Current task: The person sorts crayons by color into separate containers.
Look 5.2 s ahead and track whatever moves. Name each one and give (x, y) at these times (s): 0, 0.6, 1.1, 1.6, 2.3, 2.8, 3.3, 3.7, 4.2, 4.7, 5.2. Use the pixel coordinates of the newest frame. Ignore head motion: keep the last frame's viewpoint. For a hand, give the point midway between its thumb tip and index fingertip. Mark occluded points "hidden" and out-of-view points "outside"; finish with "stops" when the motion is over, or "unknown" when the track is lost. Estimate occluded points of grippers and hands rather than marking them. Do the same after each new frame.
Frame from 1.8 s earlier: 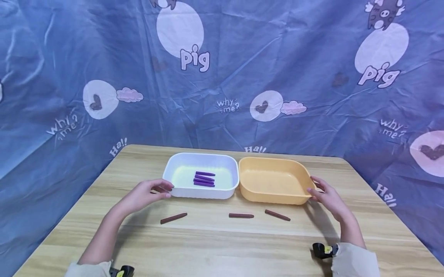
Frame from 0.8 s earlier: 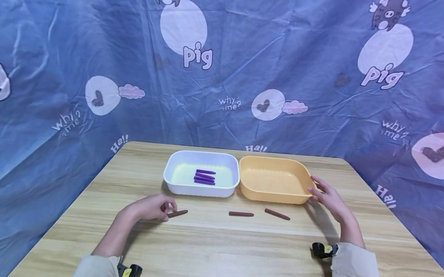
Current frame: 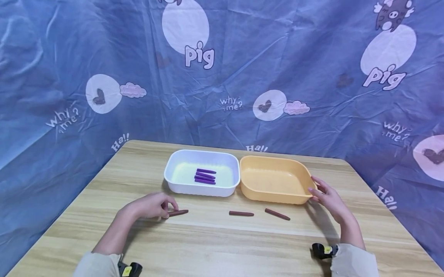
brown crayon: (176, 213) (183, 207) (194, 199) (210, 193) (226, 181) (241, 174) (252, 170) (257, 168) (259, 169) (265, 172) (266, 179)
left hand: (175, 217) (182, 211) (192, 202) (208, 196) (226, 184) (241, 177) (252, 172) (258, 169) (260, 169) (265, 172) (266, 179)

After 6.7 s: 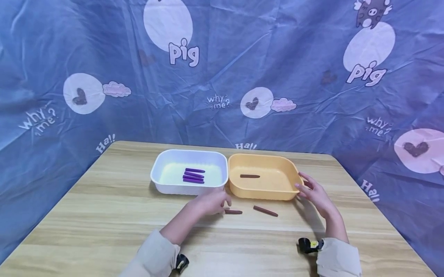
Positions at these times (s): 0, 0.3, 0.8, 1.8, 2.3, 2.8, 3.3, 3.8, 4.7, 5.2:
brown crayon: (231, 212) (230, 212) (231, 212) (241, 205) (250, 191) (254, 177) (256, 171) (256, 174) (252, 182) (251, 181)
left hand: (232, 213) (229, 217) (230, 215) (241, 208) (248, 193) (253, 179) (255, 172) (255, 174) (249, 180) (262, 183)

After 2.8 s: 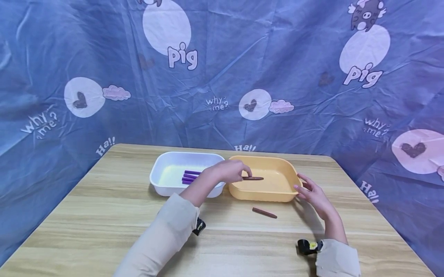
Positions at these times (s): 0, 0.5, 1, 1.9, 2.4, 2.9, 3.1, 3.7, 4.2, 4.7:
left hand: (251, 180) (253, 173) (254, 176) (248, 182) (260, 185) (265, 211) (264, 214) (262, 215) (262, 217) (263, 219)

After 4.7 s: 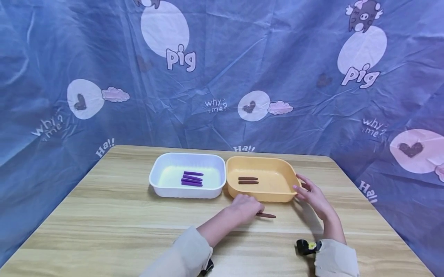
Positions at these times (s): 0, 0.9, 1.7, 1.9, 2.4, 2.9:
brown crayon: (264, 215) (265, 181) (255, 178) (254, 180) (252, 182) (251, 185)
left hand: (262, 218) (262, 183) (252, 180) (250, 182) (248, 184) (246, 184)

